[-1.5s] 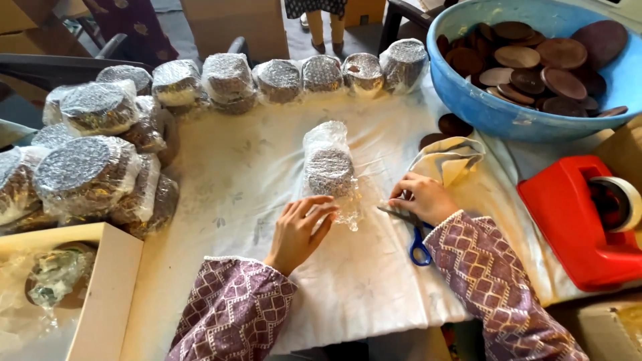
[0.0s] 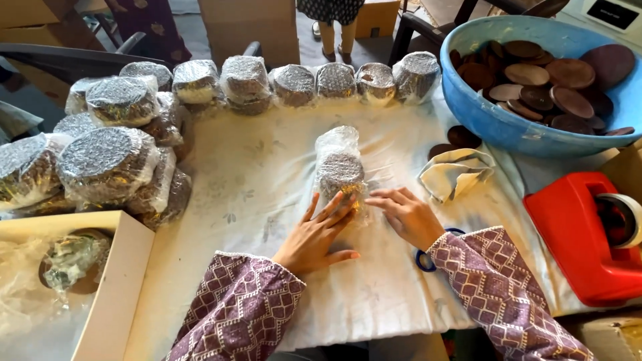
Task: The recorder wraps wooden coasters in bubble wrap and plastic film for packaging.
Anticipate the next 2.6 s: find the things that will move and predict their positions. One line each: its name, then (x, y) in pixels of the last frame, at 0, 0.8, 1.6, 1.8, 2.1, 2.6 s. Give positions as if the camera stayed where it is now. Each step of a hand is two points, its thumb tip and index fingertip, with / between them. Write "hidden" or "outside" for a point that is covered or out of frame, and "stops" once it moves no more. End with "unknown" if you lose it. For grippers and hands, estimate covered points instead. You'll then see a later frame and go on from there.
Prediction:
left hand: (357, 254)/(350, 207) (354, 237)/(350, 226) (343, 225)/(340, 221) (318, 205)/(315, 196) (318, 209)/(303, 194) (324, 199)/(315, 192)
right hand: (385, 216)/(369, 205) (363, 216)/(359, 209) (356, 213)/(349, 203) (357, 216)/(351, 205) (355, 217)/(350, 206) (356, 218)/(354, 210)

